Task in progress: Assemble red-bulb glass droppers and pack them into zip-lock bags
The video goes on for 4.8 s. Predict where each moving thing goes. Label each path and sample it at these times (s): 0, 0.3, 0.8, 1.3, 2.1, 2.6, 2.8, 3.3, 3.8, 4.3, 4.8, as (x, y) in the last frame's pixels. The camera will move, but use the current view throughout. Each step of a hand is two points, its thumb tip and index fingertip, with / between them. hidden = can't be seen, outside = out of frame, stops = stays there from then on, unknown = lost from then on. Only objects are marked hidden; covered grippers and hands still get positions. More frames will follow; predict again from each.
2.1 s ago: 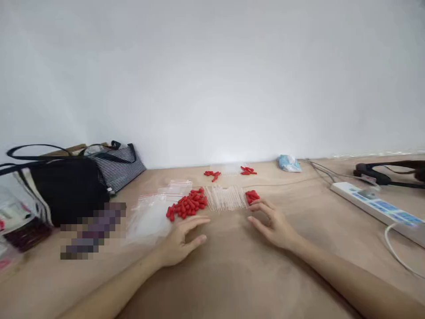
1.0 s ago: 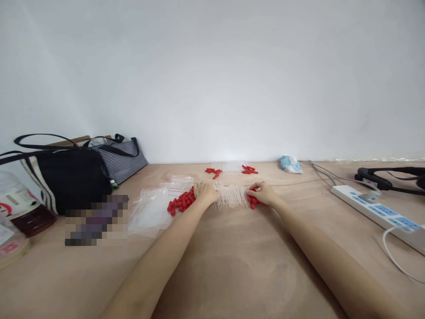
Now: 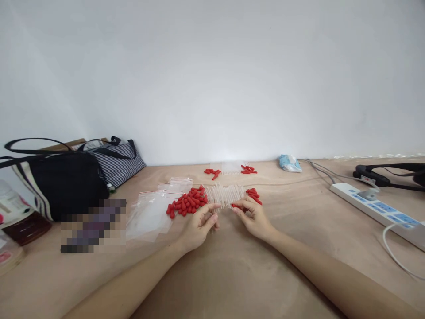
red rubber bulb: (237, 206) (233, 212) (230, 216) (232, 216) (233, 223) (231, 224) (231, 224) (279, 194) (266, 193) (266, 196) (265, 199)
clear glass dropper tube: (222, 206) (221, 213) (220, 219) (222, 216) (224, 224) (222, 224) (223, 224) (269, 187) hidden hidden hidden
left hand: (218, 216)/(221, 205) (217, 215)/(224, 216) (219, 220)/(225, 223) (218, 218)/(225, 218) (220, 225)/(224, 226) (221, 226)/(223, 228) (223, 225)/(224, 227) (203, 204)/(202, 198) (203, 195)/(206, 198) (217, 235)/(214, 238) (204, 225)/(220, 226)
right hand: (235, 210)/(231, 209) (231, 217)/(225, 213) (230, 217)/(225, 216) (230, 220)/(227, 219) (231, 226)/(226, 226) (229, 227)/(225, 226) (227, 227)/(224, 227) (273, 191)/(273, 192) (262, 190)/(261, 195) (243, 194)/(247, 197) (245, 193)/(247, 198)

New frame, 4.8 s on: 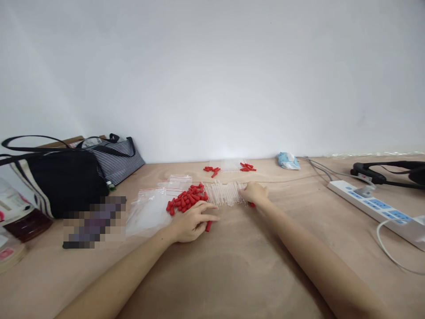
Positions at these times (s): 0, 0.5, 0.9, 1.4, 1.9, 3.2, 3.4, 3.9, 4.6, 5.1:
red rubber bulb: (209, 226) (213, 213) (212, 213) (215, 222) (217, 226) (258, 188) stops
clear glass dropper tube: (240, 191) (227, 210) (224, 213) (224, 222) (225, 226) (265, 198) hidden hidden hidden hidden
red rubber bulb: hidden hidden hidden hidden hidden hidden hidden (255, 195) (238, 207) (238, 205)
left hand: (203, 222)/(220, 222) (211, 217)/(218, 209) (212, 216)/(219, 213) (218, 221)/(220, 225) (220, 227)/(221, 231) (203, 202)/(204, 200) (205, 203)/(204, 200) (212, 198)/(206, 194) (217, 189)/(211, 191) (217, 189)/(211, 188)
right hand: (244, 191)/(245, 195) (236, 216)/(230, 214) (232, 218)/(227, 218) (232, 224)/(226, 225) (232, 226)/(230, 229) (257, 192)/(259, 195) (254, 194)/(257, 198) (257, 189)/(257, 195) (241, 209)/(241, 208) (241, 209)/(241, 207)

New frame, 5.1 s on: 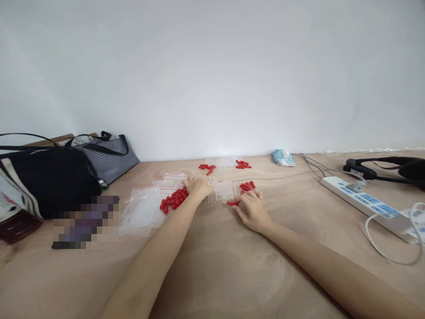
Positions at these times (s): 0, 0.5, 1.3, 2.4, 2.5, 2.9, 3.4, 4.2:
red rubber bulb: (232, 203) (226, 209) (224, 213) (224, 218) (223, 218) (254, 190) (259, 191) hidden
clear glass dropper tube: (210, 187) (213, 212) (213, 213) (215, 218) (214, 218) (244, 184) hidden hidden
left hand: (212, 187)/(206, 186) (206, 215)/(209, 215) (208, 215)/(211, 216) (211, 220)/(218, 221) (212, 220)/(218, 221) (202, 209)/(201, 193) (201, 210)/(202, 205) (214, 182)/(209, 182)
right hand: (235, 206)/(235, 205) (231, 212)/(226, 211) (227, 216)/(219, 215) (221, 222)/(218, 222) (220, 222)/(217, 223) (248, 189)/(247, 190) (249, 190)/(254, 193) (244, 195)/(244, 195)

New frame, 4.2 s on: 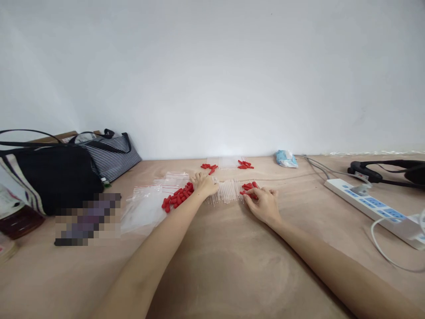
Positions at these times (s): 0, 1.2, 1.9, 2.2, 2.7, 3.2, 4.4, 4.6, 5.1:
red rubber bulb: (244, 192) (238, 198) (225, 213) (226, 210) (226, 215) (226, 220) (271, 191) (274, 191) (283, 191)
clear glass dropper tube: hidden (206, 193) (214, 212) (215, 211) (217, 215) (218, 220) (262, 186) (263, 186) (266, 186)
left hand: (215, 182)/(211, 182) (206, 193)/(208, 194) (206, 216)/(216, 214) (206, 215)/(216, 212) (208, 219)/(220, 216) (209, 223)/(222, 222) (200, 210)/(202, 200) (200, 210)/(200, 200) (205, 198)/(202, 192)
right hand: (246, 195)/(246, 196) (241, 201)/(236, 200) (228, 217)/(219, 214) (226, 215)/(221, 213) (223, 218)/(220, 220) (224, 226)/(218, 225) (265, 189)/(267, 195) (258, 189)/(262, 192) (255, 192)/(257, 194)

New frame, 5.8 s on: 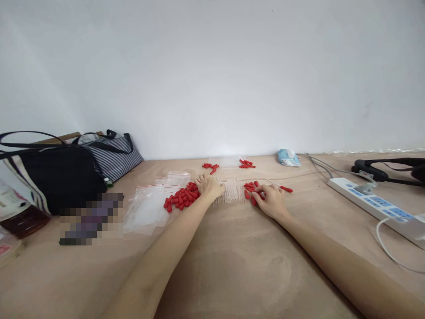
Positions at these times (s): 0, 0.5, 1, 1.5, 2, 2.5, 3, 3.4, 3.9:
red rubber bulb: (254, 198) (257, 195) (230, 209) (231, 212) (230, 216) (229, 221) (227, 224) (248, 198) (270, 191)
clear glass dropper tube: hidden (221, 179) (216, 211) (219, 211) (220, 217) (220, 221) (219, 224) (235, 192) hidden
left hand: (224, 184)/(217, 184) (220, 183)/(219, 185) (209, 215)/(214, 215) (209, 216)/(218, 210) (215, 220)/(217, 218) (216, 222)/(217, 221) (217, 225)/(219, 225) (213, 217)/(212, 195) (211, 217)/(213, 207)
right hand: (254, 193)/(256, 195) (253, 192)/(252, 189) (230, 212)/(228, 211) (228, 216)/(224, 215) (229, 220)/(225, 220) (228, 224)/(224, 222) (225, 226)/(223, 227) (246, 197)/(243, 196) (260, 188)/(265, 193)

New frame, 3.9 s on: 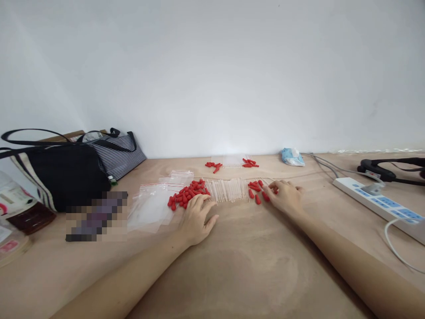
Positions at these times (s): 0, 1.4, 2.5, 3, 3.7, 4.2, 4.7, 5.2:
red rubber bulb: (275, 190) (287, 188) stops
red rubber bulb: (258, 199) (239, 205) (237, 215) (236, 218) (278, 190) (278, 191) stops
clear glass dropper tube: hidden (224, 203) (227, 214) (227, 217) (269, 184) stops
red rubber bulb: (251, 194) (251, 194) (251, 194) (251, 194) (251, 194) (251, 194) (255, 193) (243, 201)
clear glass dropper tube: hidden hidden hidden hidden hidden hidden (228, 186) (225, 206)
left hand: (215, 215)/(217, 205) (218, 207)/(222, 204) (214, 214)/(224, 215) (215, 217)/(222, 219) (215, 209)/(217, 203) (231, 188)/(224, 189) (231, 187)/(223, 184) (214, 209)/(222, 206)
right hand: (264, 187)/(269, 192) (240, 208)/(234, 203) (235, 218)/(233, 220) (233, 221)/(232, 221) (273, 187)/(273, 190) (258, 189)/(263, 193) (251, 193)/(255, 199) (243, 205)/(242, 200)

